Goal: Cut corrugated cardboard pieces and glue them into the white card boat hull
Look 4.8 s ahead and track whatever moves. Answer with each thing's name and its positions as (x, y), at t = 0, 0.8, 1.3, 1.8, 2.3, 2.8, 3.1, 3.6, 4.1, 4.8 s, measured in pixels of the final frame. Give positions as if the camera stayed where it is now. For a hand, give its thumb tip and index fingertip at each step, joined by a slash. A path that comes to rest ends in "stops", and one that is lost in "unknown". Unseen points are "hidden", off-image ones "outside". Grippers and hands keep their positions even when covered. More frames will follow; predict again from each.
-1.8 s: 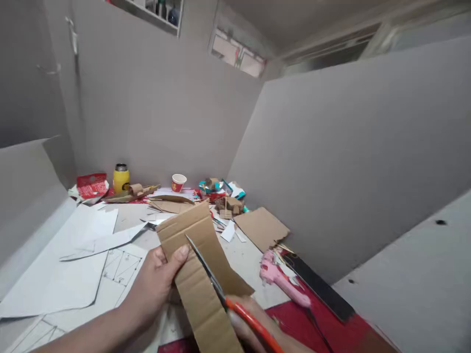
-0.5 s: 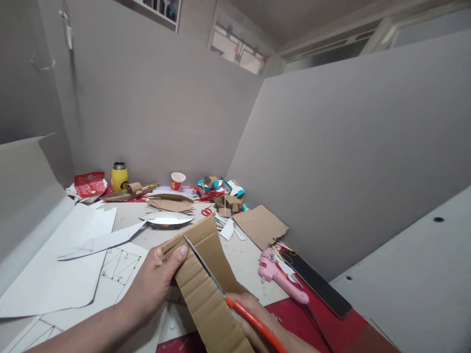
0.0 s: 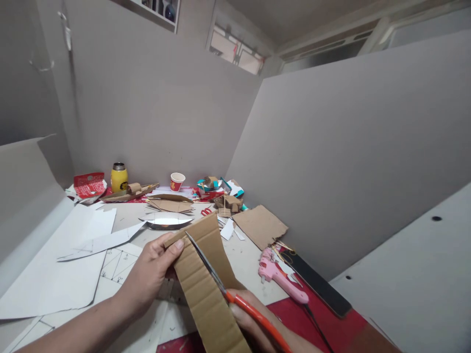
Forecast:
large scissors with orange and green handles: (227, 297) (225, 291) (234, 285) (235, 269) (242, 260) (244, 292) (227, 293) (223, 286) (231, 268) (222, 267)
straight corrugated cardboard strip: (205, 300) (191, 298) (184, 289) (173, 287) (177, 250) (127, 254) (132, 254) (132, 253) (136, 243) (125, 260)
cardboard piece with curved sides: (219, 260) (220, 262) (203, 262) (202, 273) (183, 209) (142, 234) (148, 235) (145, 236) (150, 232) (138, 246)
left hand: (187, 240)/(195, 233) (189, 243)/(199, 238) (173, 224)/(176, 224) (173, 221)/(177, 222) (157, 210)/(154, 214) (166, 253)/(171, 255) (171, 265)/(165, 264) (167, 257)/(165, 262) (171, 245)/(166, 253) (172, 260)/(160, 268)

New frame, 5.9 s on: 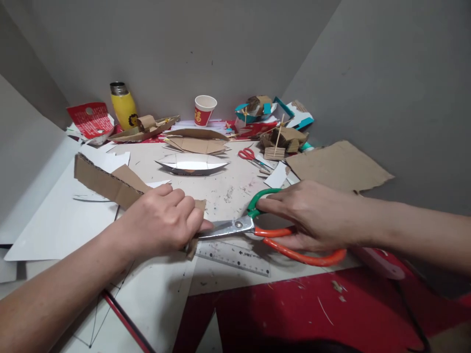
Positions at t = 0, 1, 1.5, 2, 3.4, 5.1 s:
large scissors with orange and green handles: (254, 225) (244, 222) (256, 212) (325, 264) (249, 260) (284, 276)
straight corrugated cardboard strip: (129, 197) (133, 200) (109, 196) (123, 218) (115, 264) (115, 234)
cardboard piece with curved sides: (151, 193) (144, 202) (152, 185) (150, 193) (118, 203) (128, 188)
left hand: (206, 225)/(185, 221) (208, 219)/(186, 218) (202, 223)/(176, 228) (178, 221)/(179, 229) (172, 228)/(181, 211) (176, 239)/(193, 215)
right hand: (263, 236)/(277, 224) (253, 223)/(270, 218) (271, 226)/(287, 211) (337, 279)/(363, 309) (253, 274)/(280, 310) (318, 291)/(309, 332)

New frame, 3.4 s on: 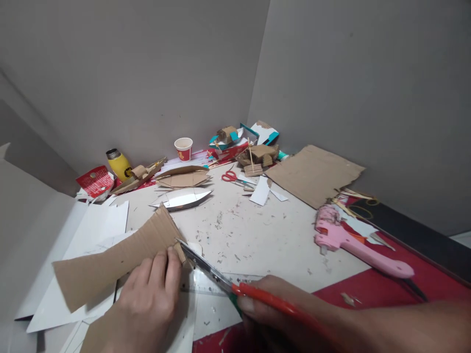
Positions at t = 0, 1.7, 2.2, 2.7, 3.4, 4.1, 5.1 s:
large scissors with orange and green handles: (235, 291) (259, 299) (259, 295) (259, 291) (251, 294) (264, 289) (258, 259)
straight corrugated cardboard strip: (118, 316) (116, 288) (114, 283) (122, 282) (114, 290) (108, 284) (75, 262)
cardboard piece with curved sides: (118, 259) (126, 244) (144, 231) (149, 223) (144, 232) (157, 237) (164, 235)
left hand: (164, 271)/(172, 252) (167, 282)/(179, 256) (161, 268)/(173, 253) (171, 281)/(184, 260) (172, 285)/(184, 265) (162, 283)/(180, 268) (139, 241)/(140, 230)
right hand: (235, 305)/(274, 341) (273, 312)/outside unknown

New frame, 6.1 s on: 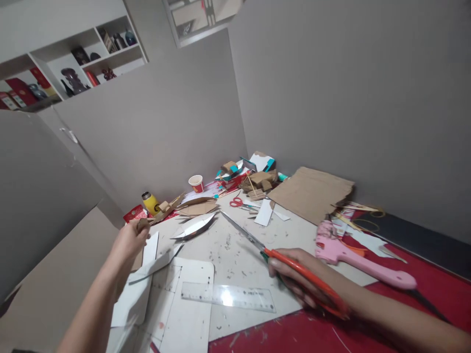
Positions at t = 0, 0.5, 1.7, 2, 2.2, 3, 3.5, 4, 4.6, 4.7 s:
straight corrugated cardboard strip: (132, 260) (173, 298) (215, 283) (211, 284) (217, 268) (211, 256) (233, 235) (233, 235) (231, 243) (229, 247)
cardboard piece with curved sides: (153, 251) (135, 247) stops
clear plastic ruler: (227, 295) (227, 295) (227, 295) (227, 295) (227, 295) (227, 295) (227, 295) (233, 296) (187, 249) (188, 255)
left hand: (155, 225)/(154, 232) (172, 229)/(179, 234) (185, 239)/(189, 234) unknown
right hand: (264, 258)/(273, 276) (269, 259)/(280, 266) (269, 261)/(271, 262) (226, 305)/(237, 312) (229, 279)/(243, 293) (236, 281)/(227, 259) (240, 251)/(243, 258) (242, 249)/(247, 258) (238, 254)/(242, 260) (236, 257)/(242, 261)

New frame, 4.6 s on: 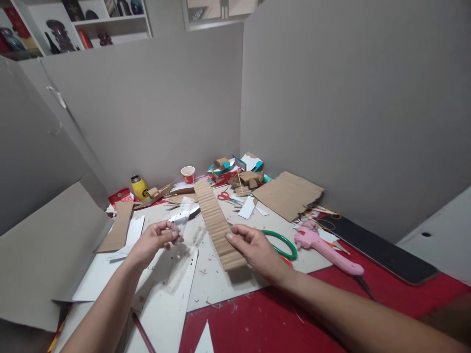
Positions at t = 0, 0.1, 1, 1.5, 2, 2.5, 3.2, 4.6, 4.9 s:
straight corrugated cardboard strip: (219, 226) (217, 229) (211, 248) (213, 251) (209, 257) (209, 264) stops
clear plastic ruler: (175, 230) (175, 236) (203, 255) (208, 258) (209, 264) (212, 269) (209, 268) (210, 263) (210, 264)
left hand: (181, 233)/(178, 234) (181, 231)/(177, 232) (201, 236)/(192, 244) (204, 239)/(196, 248) (202, 236)/(204, 245) (208, 242)/(210, 252) (207, 246)/(210, 264) (209, 246)/(213, 255) (209, 246)/(212, 259)
right hand: (225, 234)/(226, 242) (223, 237)/(226, 242) (216, 256)/(218, 260) (216, 262)/(220, 262) (215, 272)/(218, 269) (214, 277)/(219, 276) (213, 279)/(214, 279) (215, 273)/(224, 278) (213, 276)/(225, 280)

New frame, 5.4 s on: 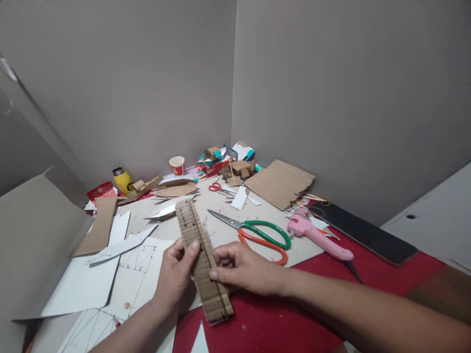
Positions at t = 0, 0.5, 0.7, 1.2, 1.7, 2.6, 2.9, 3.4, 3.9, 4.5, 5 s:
straight corrugated cardboard strip: (203, 262) (201, 272) (203, 277) (204, 275) (207, 275) (206, 271) (205, 272) (204, 268) (204, 268) (198, 266) (203, 272)
clear plastic ruler: (202, 263) (200, 274) (201, 278) (203, 277) (207, 277) (209, 276) (207, 276) (207, 271) (207, 271) (204, 267) (210, 273)
left hand: (200, 242)/(202, 246) (193, 241)/(197, 239) (196, 244)/(198, 240) (195, 241)/(199, 248) (198, 242)/(201, 247) (192, 238)/(197, 247) (193, 240)/(199, 249) (200, 247)/(204, 247) (201, 247)/(205, 245) (200, 246)/(202, 244) (205, 252)/(208, 242)
right hand: (207, 280)/(216, 280) (206, 289)/(214, 286) (207, 291)/(214, 287) (208, 291)/(213, 286) (209, 285)/(211, 283) (207, 281)/(212, 283) (205, 282)/(210, 283) (207, 282)/(210, 282) (208, 284)/(210, 283) (205, 286)/(210, 261) (202, 277)/(201, 257)

